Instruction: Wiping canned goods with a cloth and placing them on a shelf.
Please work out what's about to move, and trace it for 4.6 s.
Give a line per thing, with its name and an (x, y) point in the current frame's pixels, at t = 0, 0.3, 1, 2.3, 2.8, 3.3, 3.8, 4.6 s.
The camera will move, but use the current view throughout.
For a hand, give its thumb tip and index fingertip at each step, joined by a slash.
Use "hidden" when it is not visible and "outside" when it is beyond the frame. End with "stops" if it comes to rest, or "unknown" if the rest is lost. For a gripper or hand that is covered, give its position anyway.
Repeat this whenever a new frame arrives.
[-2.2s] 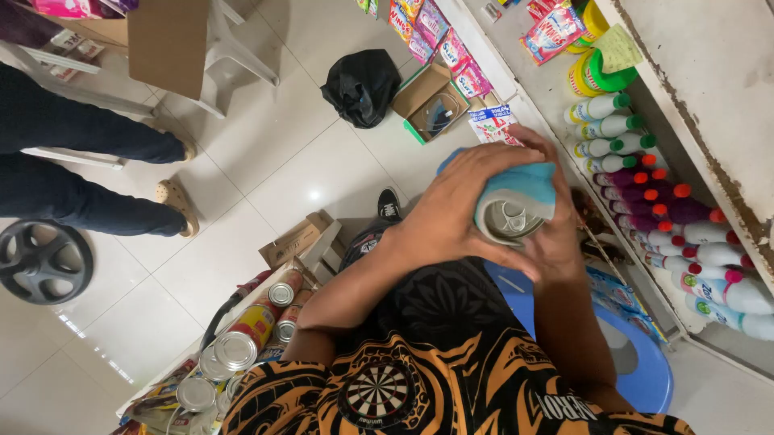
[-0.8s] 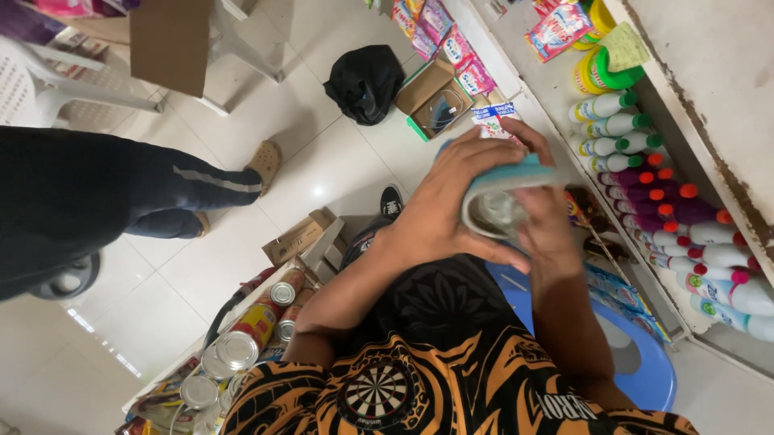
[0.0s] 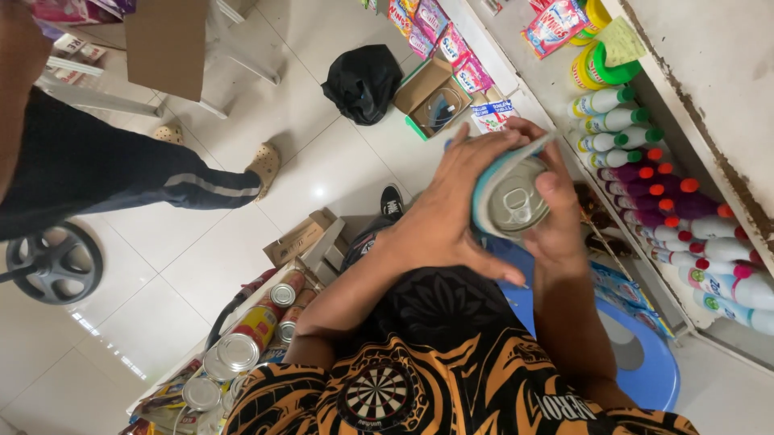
yellow pull-tab can: (518, 198) (526, 194) (529, 196) (514, 206) (509, 211) (505, 209) (512, 199) (497, 193)
blue and grey cloth: (490, 184) (494, 188) (490, 196) (483, 192) (488, 186) (499, 180) (479, 195) (476, 173)
left hand: (518, 285)/(511, 141) (482, 240)/(516, 147) (522, 248)/(514, 142) (508, 257)/(515, 149) (509, 262)/(518, 154) (514, 257)/(519, 149) (512, 256)/(515, 146) (523, 237)/(507, 136)
right hand: (543, 181)/(513, 121) (558, 169)/(513, 123) (549, 177)/(505, 153) (518, 210)/(495, 136) (536, 200)/(499, 135) (529, 199)/(495, 134) (527, 195)/(497, 138) (504, 196)/(481, 172)

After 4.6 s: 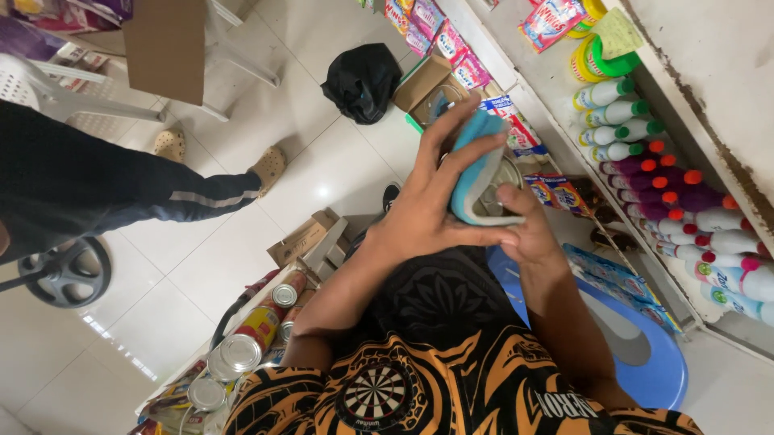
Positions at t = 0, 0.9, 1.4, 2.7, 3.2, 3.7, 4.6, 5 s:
yellow pull-tab can: (497, 191) (514, 197) (511, 208) (501, 199) (500, 200) (496, 194) (491, 191) (489, 197)
blue and grey cloth: (473, 172) (482, 187) (491, 184) (471, 193) (473, 193) (467, 206) (470, 210) (465, 212)
left hand: (521, 236)/(503, 134) (523, 247)/(503, 136) (519, 243)/(502, 143) (520, 253)/(499, 150) (520, 246)/(502, 151) (515, 236)/(502, 150) (504, 221)/(503, 156) (512, 218)/(501, 154)
right hand: (504, 194)/(481, 170) (527, 194)/(490, 168) (523, 196)/(495, 140) (516, 198)/(486, 167) (516, 197)/(486, 141) (511, 194)/(490, 163) (501, 192)/(484, 156) (489, 193)/(477, 164)

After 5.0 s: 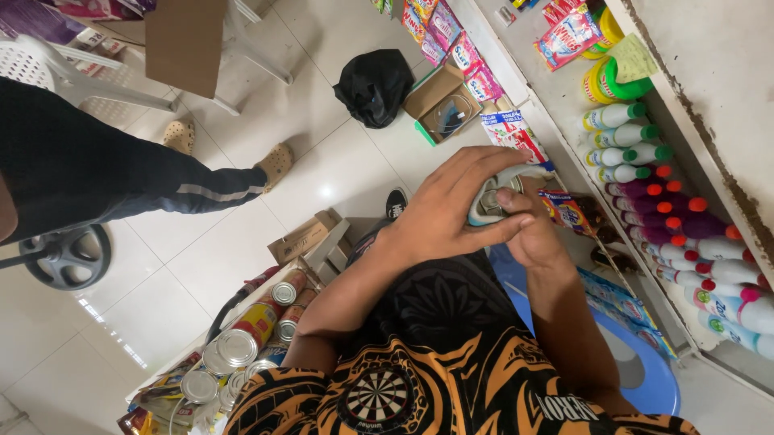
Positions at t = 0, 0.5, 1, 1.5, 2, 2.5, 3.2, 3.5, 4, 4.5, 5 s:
yellow pull-tab can: (498, 199) (492, 206) (502, 207) (514, 193) (536, 202) (564, 216) (560, 220) (546, 212) (568, 222) (556, 228) (564, 242)
blue and grey cloth: (479, 209) (474, 197) (457, 214) (476, 219) (497, 211) (536, 216) (537, 224) (530, 221) (515, 223) (517, 227) (525, 238)
left hand: (525, 218)/(519, 154) (514, 238)/(497, 164) (496, 267)/(498, 155) (515, 264)/(504, 144) (525, 239)/(545, 157) (568, 263)/(601, 163) (579, 263)/(606, 177) (577, 248)/(594, 164) (557, 260)/(574, 171) (556, 266)/(577, 187) (562, 275)/(590, 198)
right hand: (499, 195)/(488, 167) (494, 200)/(488, 144) (523, 211)/(502, 129) (550, 175)/(509, 170) (572, 188)/(531, 178) (604, 222)/(572, 200) (590, 223)/(562, 168) (566, 203)/(539, 175) (596, 236)/(567, 159) (583, 236)/(560, 160) (601, 246)/(571, 161)

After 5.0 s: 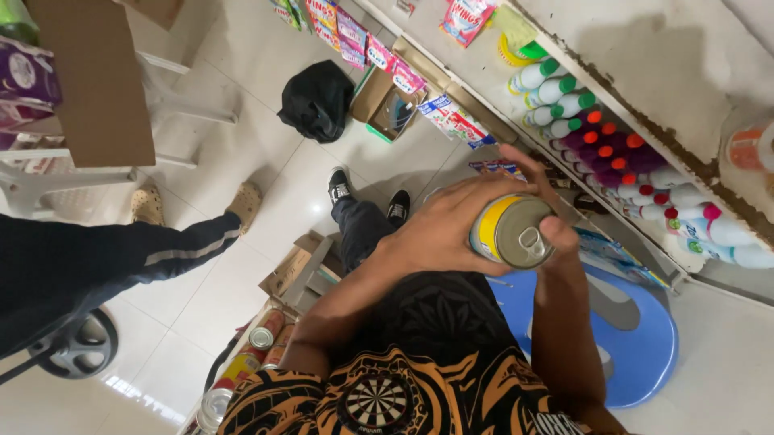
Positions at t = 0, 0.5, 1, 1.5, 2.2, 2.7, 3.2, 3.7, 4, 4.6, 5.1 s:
yellow pull-tab can: (514, 230) (512, 226) (519, 221) (521, 235) (509, 214) (524, 212) (538, 208) (490, 186) stops
blue and grey cloth: (474, 237) (486, 228) (480, 224) (488, 242) (474, 223) (487, 224) (482, 206) (461, 201) (449, 198) (452, 201) (464, 202)
left hand: (518, 263)/(523, 185) (530, 260)/(533, 185) (522, 252)/(529, 173) (530, 267)/(539, 192) (521, 249)/(521, 167) (532, 254)/(537, 162) (528, 240)/(526, 154) (508, 220)/(495, 141) (505, 230)/(491, 143) (507, 237)/(498, 146) (518, 219)/(507, 146)
right hand: (546, 228)/(504, 149) (539, 212)/(502, 161) (556, 222)/(527, 186) (541, 231)/(514, 154) (529, 217)/(509, 192) (548, 206)/(534, 164) (591, 222)/(547, 146) (514, 185)/(492, 168) (521, 190)/(496, 146) (510, 210)/(502, 132) (494, 195)/(503, 136)

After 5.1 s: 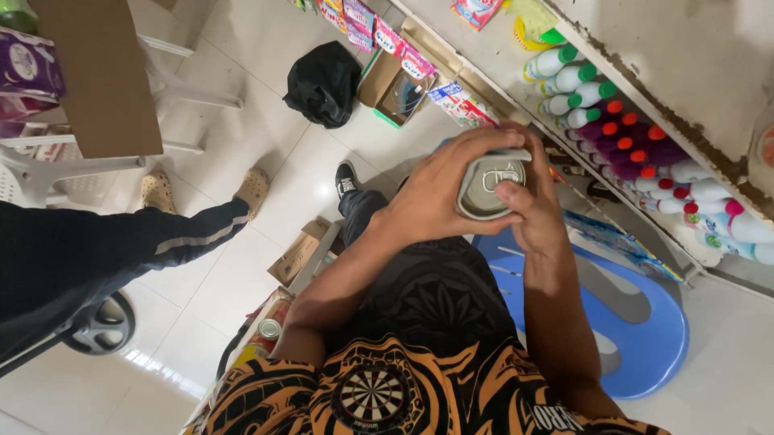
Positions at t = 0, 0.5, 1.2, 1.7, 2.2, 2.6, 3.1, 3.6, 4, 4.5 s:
yellow pull-tab can: (493, 185) (504, 186) (526, 212) (522, 244) (469, 163) (479, 168) (490, 163) (503, 170) (516, 163) (519, 174)
blue and grey cloth: (466, 197) (472, 209) (481, 225) (483, 252) (435, 189) (464, 212) (440, 163) (461, 172) (481, 175) (471, 157)
left hand: (522, 215)/(512, 138) (525, 227)/(520, 139) (524, 262)/(534, 164) (519, 291)/(546, 204) (497, 210)/(472, 117) (481, 213)/(478, 111) (495, 196)/(463, 118) (508, 215)/(489, 125) (501, 197)/(494, 133) (481, 153)/(484, 147)
right hand: (498, 188)/(508, 125) (524, 184)/(512, 120) (569, 241)/(506, 132) (561, 223)/(489, 192) (462, 222)/(496, 155) (492, 207)/(496, 164) (449, 209)/(513, 145) (462, 215)/(517, 151) (473, 213)/(524, 150) (505, 200)/(536, 146)

